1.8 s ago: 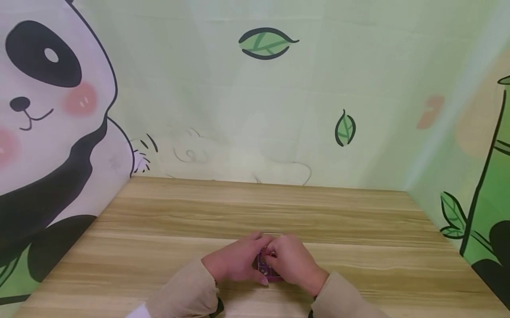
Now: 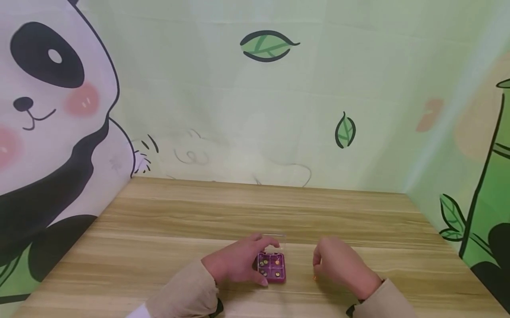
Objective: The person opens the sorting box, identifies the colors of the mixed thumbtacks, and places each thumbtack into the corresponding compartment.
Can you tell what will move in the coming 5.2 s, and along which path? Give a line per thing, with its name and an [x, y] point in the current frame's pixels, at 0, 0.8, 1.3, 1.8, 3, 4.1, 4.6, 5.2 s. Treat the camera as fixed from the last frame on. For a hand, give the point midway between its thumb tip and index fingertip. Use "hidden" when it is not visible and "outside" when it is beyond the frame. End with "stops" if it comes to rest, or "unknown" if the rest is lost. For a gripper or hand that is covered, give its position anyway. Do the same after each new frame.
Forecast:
orange thumbtack: [315, 278] hidden hidden hidden [288, 246] [292, 258] [291, 259] [285, 240]
right hand: [309, 261] [308, 271] [307, 269] [290, 251] [283, 243] [289, 253] [289, 253] [283, 238]

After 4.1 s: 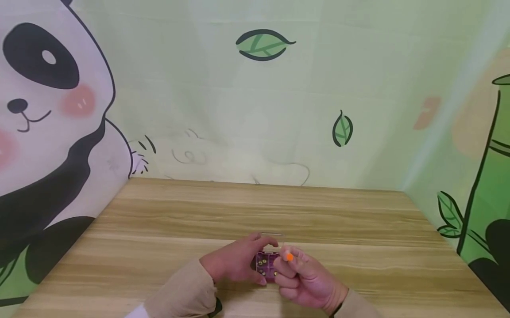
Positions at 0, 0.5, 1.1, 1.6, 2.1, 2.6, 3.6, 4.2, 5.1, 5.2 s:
orange thumbtack: [289, 257] [289, 259] [283, 239] hidden hidden hidden [273, 263] stops
right hand: [286, 252] [286, 252] [281, 237] [268, 244] [268, 252] [268, 253] [286, 249] [309, 261] [299, 254] [296, 252]

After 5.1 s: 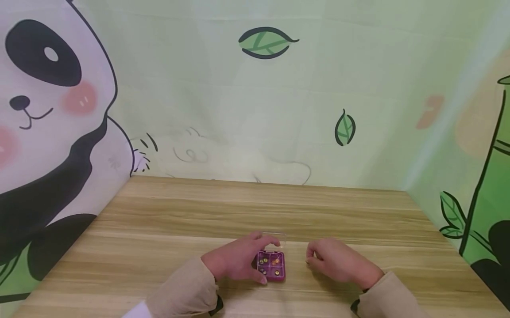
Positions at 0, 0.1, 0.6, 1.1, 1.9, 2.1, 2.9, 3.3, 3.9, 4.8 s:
black thumbtack: hidden [305, 261] [293, 256] [286, 259] [284, 263] [285, 262] [286, 261] [277, 255] [274, 268] [274, 270]
right hand: [300, 254] [298, 252] [289, 248] [282, 251] [282, 256] [282, 257] [280, 254] [273, 245] [271, 259] [270, 256]

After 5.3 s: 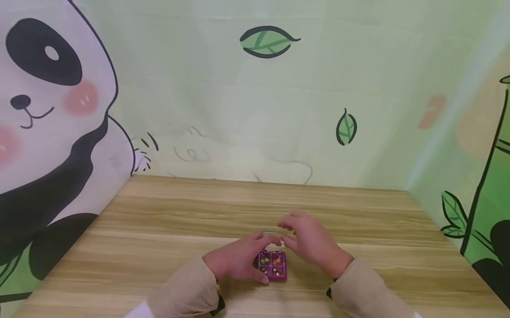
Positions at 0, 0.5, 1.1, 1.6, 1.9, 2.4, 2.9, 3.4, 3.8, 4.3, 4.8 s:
purple sorting box with clear lid: [273, 266] [273, 266] [273, 266] [273, 266] [273, 265] [273, 266] [274, 268] [274, 267] [274, 266] [282, 254] [283, 248]
left hand: [271, 254] [273, 251] [271, 248] [267, 258] [267, 261] [267, 261] [269, 262] [268, 264] [268, 264] [274, 251] [276, 246]
right hand: [274, 228] [275, 232] [277, 234] [274, 250] [272, 259] [270, 265] [271, 265] [271, 265] [271, 264] [277, 253] [280, 245]

